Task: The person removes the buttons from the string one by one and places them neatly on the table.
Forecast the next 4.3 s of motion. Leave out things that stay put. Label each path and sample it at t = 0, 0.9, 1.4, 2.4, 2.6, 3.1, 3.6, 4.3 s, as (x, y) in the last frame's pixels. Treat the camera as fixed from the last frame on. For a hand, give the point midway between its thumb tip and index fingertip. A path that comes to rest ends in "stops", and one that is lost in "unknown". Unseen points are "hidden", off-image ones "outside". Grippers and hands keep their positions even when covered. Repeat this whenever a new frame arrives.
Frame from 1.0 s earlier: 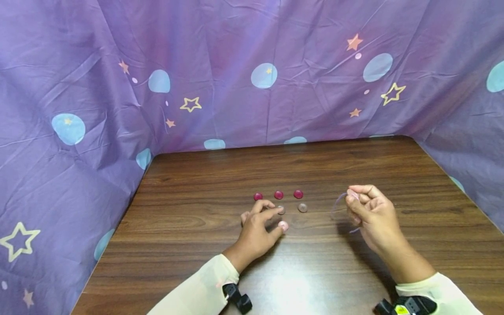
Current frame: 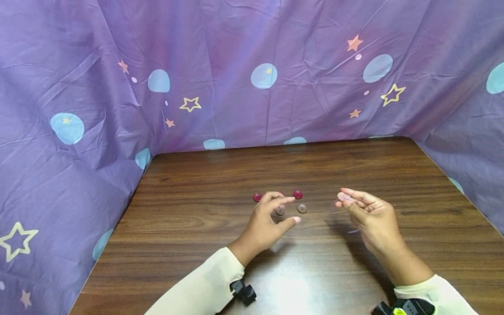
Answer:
light pink button: (344, 197) (338, 200) (334, 202) (329, 206) (329, 206) (329, 206) (327, 207) (323, 211)
purple string: (344, 199) (340, 204) (337, 204) (335, 207) (335, 207) (337, 205) (340, 203) (348, 197)
left hand: (303, 208) (325, 201) (332, 200) (336, 205) (335, 206) (336, 207) (334, 208) (331, 211)
right hand: (346, 193) (342, 196) (340, 199) (338, 204) (337, 203) (342, 202) (346, 199) (356, 193)

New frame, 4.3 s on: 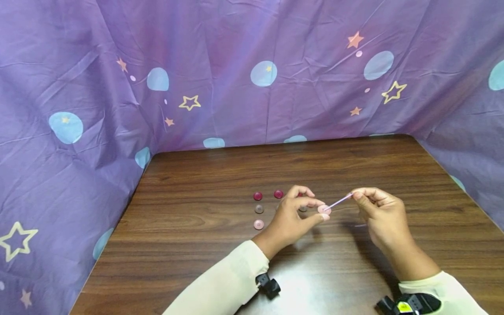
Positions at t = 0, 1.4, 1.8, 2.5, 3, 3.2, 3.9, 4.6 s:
light pink button: (324, 210) (313, 218) (308, 221) stops
purple string: (349, 196) (367, 186) stops
left hand: (331, 210) (319, 218) (315, 220) stops
right hand: (357, 191) (375, 182) stops

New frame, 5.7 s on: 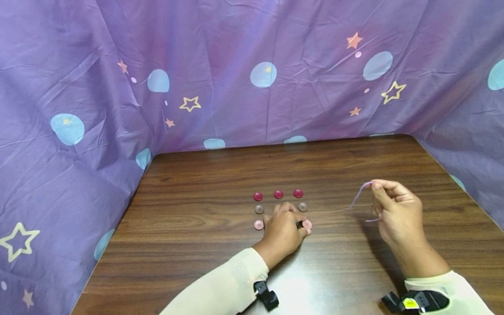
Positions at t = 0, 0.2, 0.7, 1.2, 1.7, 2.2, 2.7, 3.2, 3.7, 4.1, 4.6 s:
left hand: (315, 224) (315, 223) (315, 223) (315, 223) (314, 222) (308, 213) (285, 200) (269, 196) (257, 195) (253, 196) (252, 196)

